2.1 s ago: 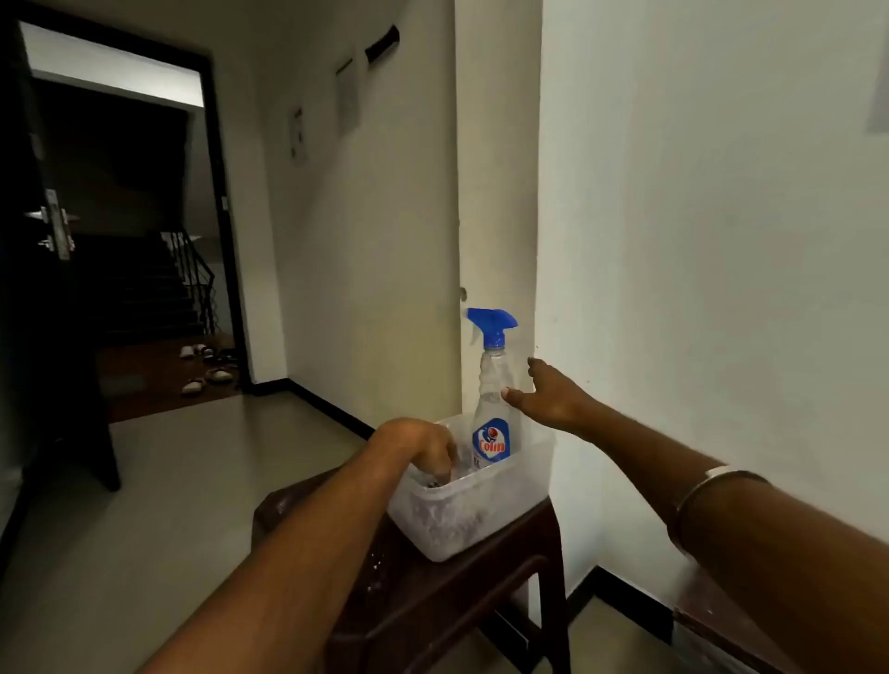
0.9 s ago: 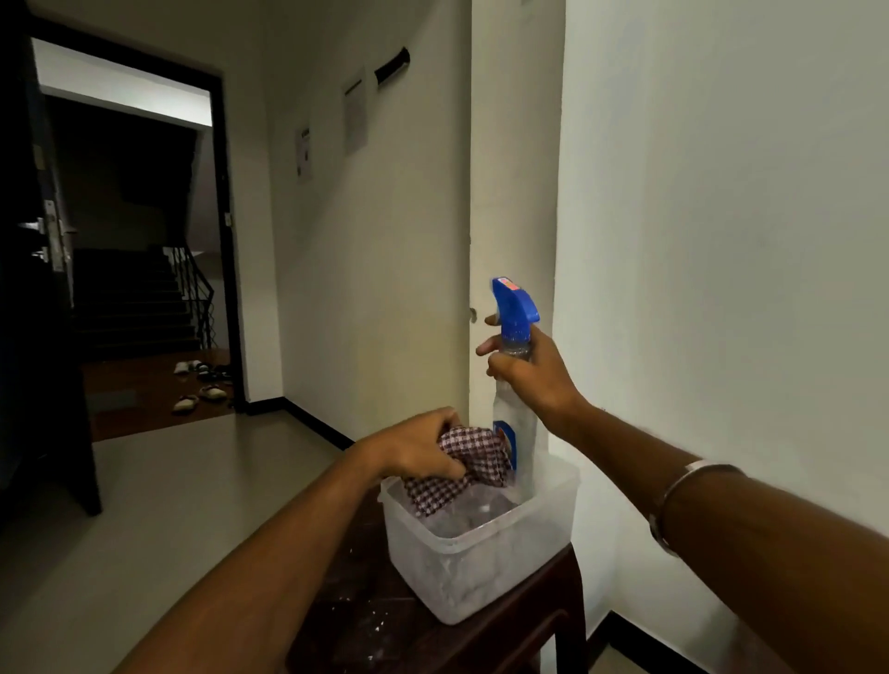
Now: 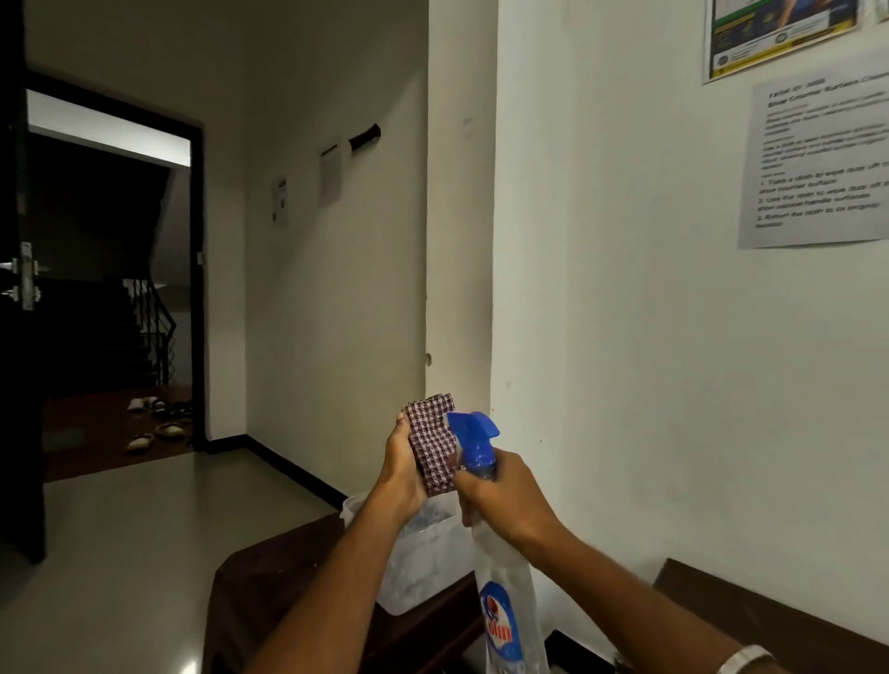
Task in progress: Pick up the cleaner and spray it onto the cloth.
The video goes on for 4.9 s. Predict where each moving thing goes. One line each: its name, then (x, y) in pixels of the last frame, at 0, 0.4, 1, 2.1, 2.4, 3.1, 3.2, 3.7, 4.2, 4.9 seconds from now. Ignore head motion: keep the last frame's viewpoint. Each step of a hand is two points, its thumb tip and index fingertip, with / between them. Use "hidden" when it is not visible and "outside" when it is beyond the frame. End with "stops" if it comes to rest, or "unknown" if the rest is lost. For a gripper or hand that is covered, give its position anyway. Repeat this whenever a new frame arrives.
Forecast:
clear spray bottle with blue trigger: (500, 556) (513, 557) (526, 603) (534, 578) (520, 587) (542, 577) (530, 539) (480, 392) (455, 451) (459, 459)
maroon and white checkered cloth: (433, 442) (445, 444) (443, 448) (439, 450) (435, 454) (426, 453) (422, 453) (409, 464) stops
left hand: (399, 417)/(442, 425) (411, 420)/(452, 427) (408, 421)/(443, 428) (403, 423)/(433, 426) (402, 428)/(438, 433) (390, 429)/(415, 433) (387, 430)/(410, 432) (373, 435)/(396, 444) (368, 440)/(387, 449) (368, 441)/(386, 448)
right hand: (453, 472)/(455, 480) (466, 463)/(470, 468) (474, 511)/(473, 511) (481, 488)/(484, 494) (462, 503)/(468, 511) (482, 497)/(481, 486) (480, 462)/(480, 457) (455, 337)/(454, 329) (423, 407)/(432, 412) (442, 452)/(461, 422)

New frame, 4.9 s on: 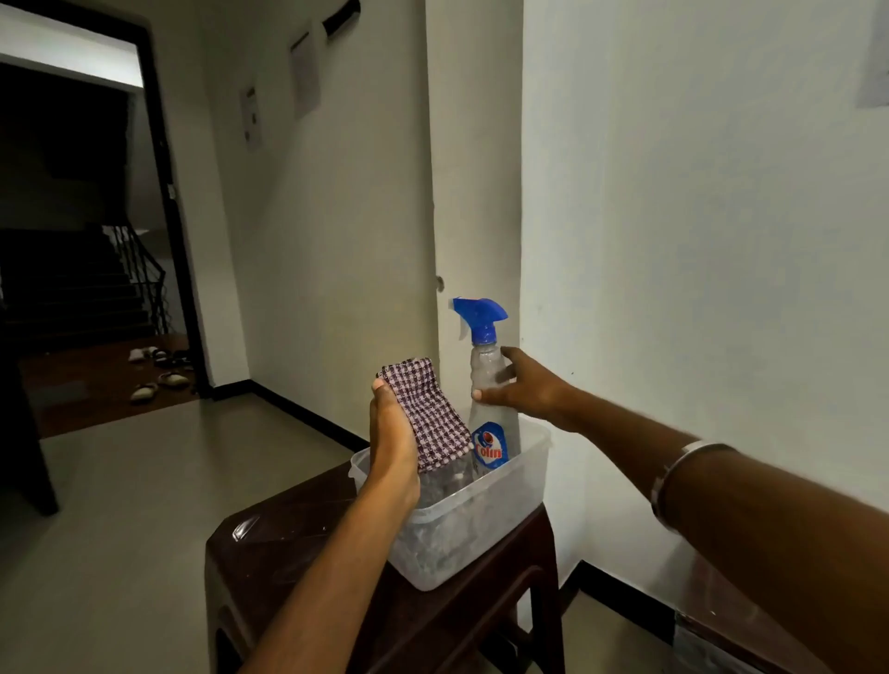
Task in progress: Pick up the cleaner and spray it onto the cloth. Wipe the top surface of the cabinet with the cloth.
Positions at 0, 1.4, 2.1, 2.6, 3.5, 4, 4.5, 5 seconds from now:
clear spray bottle with blue trigger: (490, 400) (521, 402) hidden hidden hidden hidden hidden hidden
maroon and white checkered cloth: (426, 414) outside outside outside outside outside outside outside
left hand: (376, 383)/(399, 391) outside outside outside outside outside outside outside
right hand: (471, 393)/(489, 356) outside outside outside outside outside outside outside

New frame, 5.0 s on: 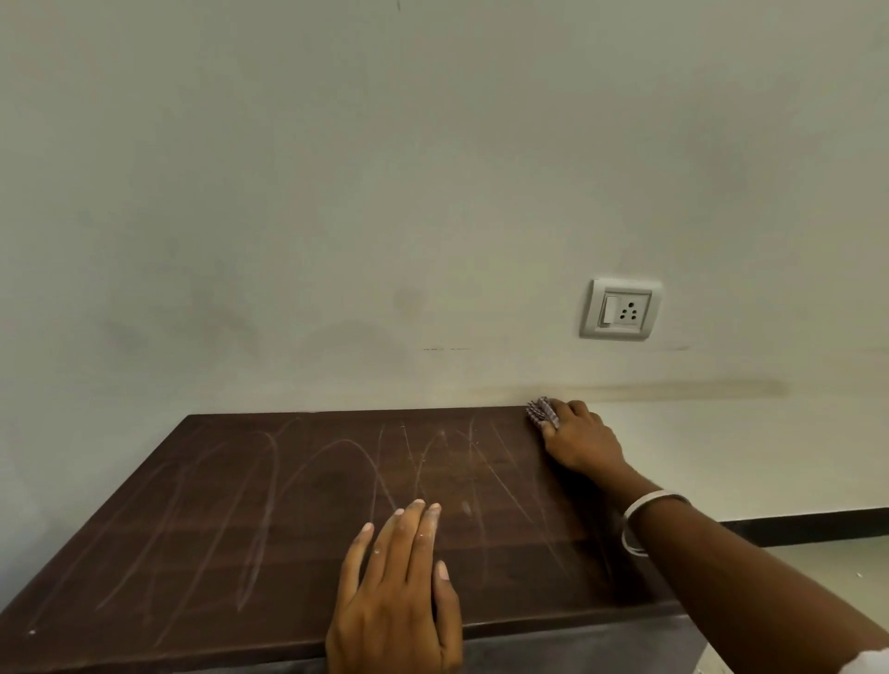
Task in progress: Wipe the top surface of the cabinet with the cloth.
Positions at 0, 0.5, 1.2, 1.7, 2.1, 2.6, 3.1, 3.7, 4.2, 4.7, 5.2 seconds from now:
maroon and white checkered cloth: (545, 414) (526, 426) (548, 437) (551, 451) (597, 461) (605, 486) (571, 508) (578, 522) (612, 530) (454, 547) (556, 530)
left hand: (438, 572)/(435, 518) (440, 573)/(436, 521) (438, 565)/(436, 523) (438, 564)/(432, 525) (440, 561)/(430, 527) (439, 572)/(423, 520) (439, 568)/(420, 518) (441, 567)/(420, 517) (423, 570)/(407, 516) (353, 569)/(341, 521) (357, 569)/(341, 521)
right hand: (543, 418)/(551, 397) (523, 431)/(533, 405) (547, 444)/(556, 416) (551, 462)/(561, 431) (597, 469)/(609, 440) (604, 494)/(616, 461) (574, 523)/(581, 478) (580, 540)/(589, 491) (612, 547)/(625, 501) (451, 574)/(468, 513) (552, 548)/(571, 496)

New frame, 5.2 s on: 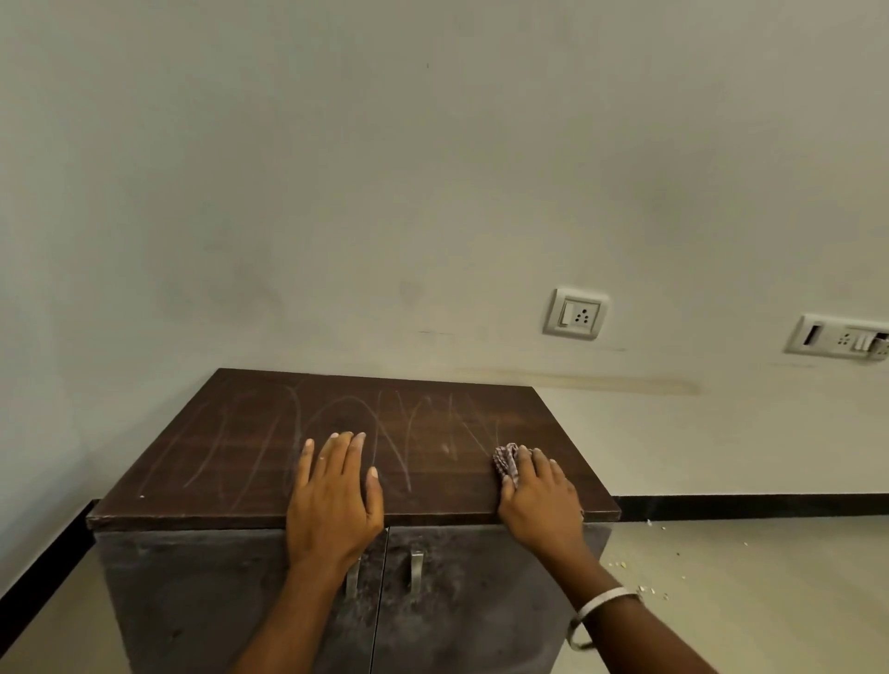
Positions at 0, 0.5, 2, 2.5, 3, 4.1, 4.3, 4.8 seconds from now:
maroon and white checkered cloth: (508, 463) (467, 449) (433, 424) (477, 412) (481, 407) (435, 386) (425, 386) (439, 382)
right hand: (505, 472)/(522, 442) (467, 461)/(477, 430) (433, 433)/(442, 406) (476, 420)/(487, 400) (480, 413)/(490, 393) (435, 396)/(442, 373) (428, 394)/(431, 377) (436, 395)/(442, 372)

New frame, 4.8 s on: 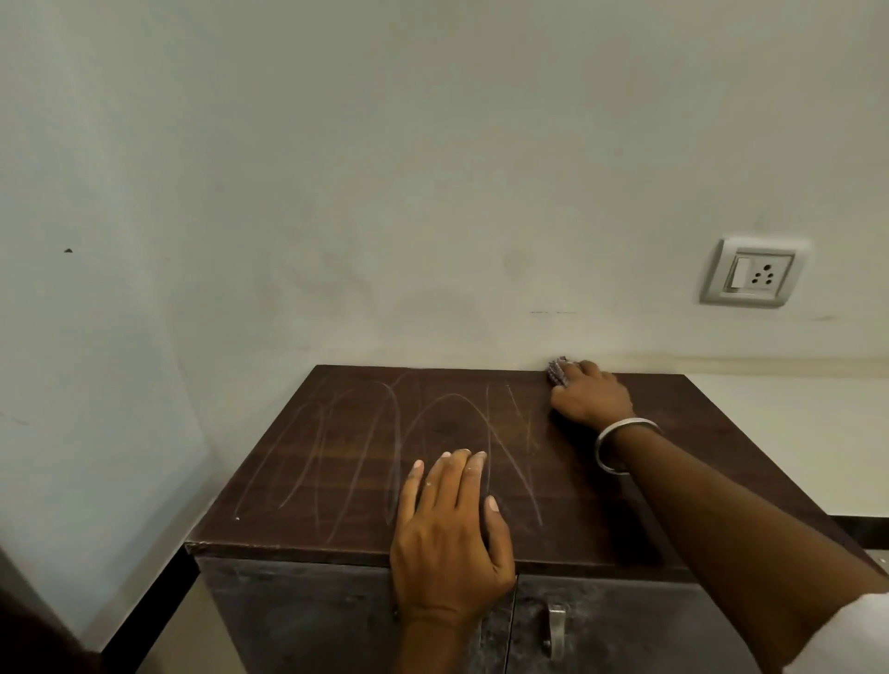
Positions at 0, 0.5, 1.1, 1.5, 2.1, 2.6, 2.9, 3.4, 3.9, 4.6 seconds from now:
maroon and white checkered cloth: (560, 374) (557, 376) (549, 393) (555, 407) (594, 433) (551, 462) (631, 472) (618, 494) (630, 501) (509, 497)
left hand: (492, 503)/(485, 464) (492, 504)/(485, 464) (491, 504)/(483, 461) (491, 505)/(480, 462) (488, 502)/(475, 460) (479, 504)/(470, 460) (477, 503)/(464, 460) (462, 503)/(451, 462) (395, 503)/(383, 465) (330, 479)/(317, 444)
right hand: (558, 391)/(562, 362) (558, 390)/(560, 362) (550, 408)/(554, 375) (548, 425)/(554, 389) (585, 452)/(591, 411) (547, 487)/(551, 436) (618, 499)/(623, 449) (615, 526)/(618, 467) (613, 530)/(625, 473) (500, 530)/(513, 470)

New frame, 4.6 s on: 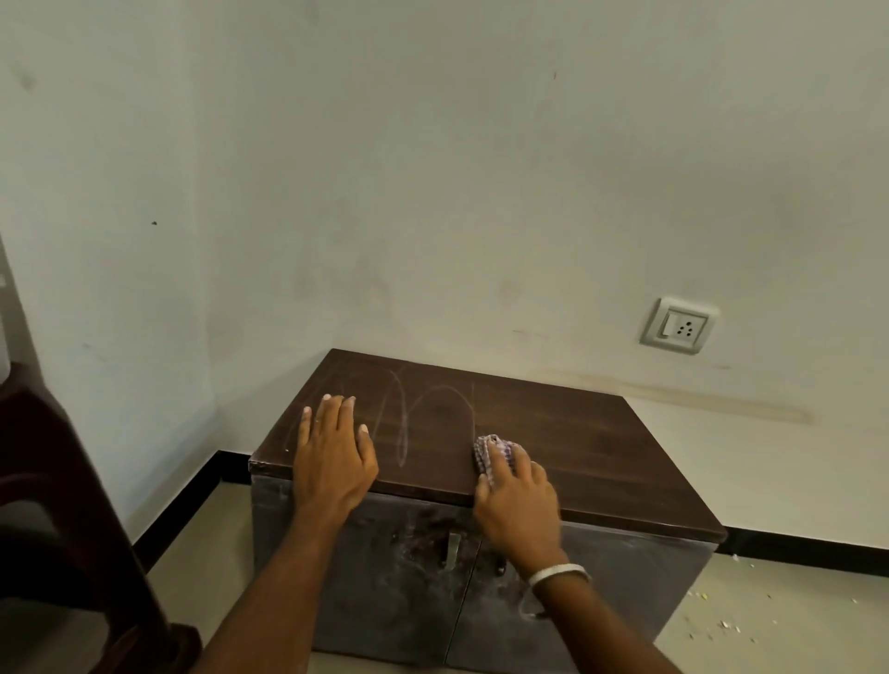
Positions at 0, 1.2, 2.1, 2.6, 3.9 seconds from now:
maroon and white checkered cloth: (490, 454) (429, 420) (419, 404) (474, 390) (483, 373)
right hand: (483, 474)/(495, 438) (420, 437)/(428, 404) (413, 419)/(420, 391) (466, 402)/(475, 379) (478, 386)/(489, 367)

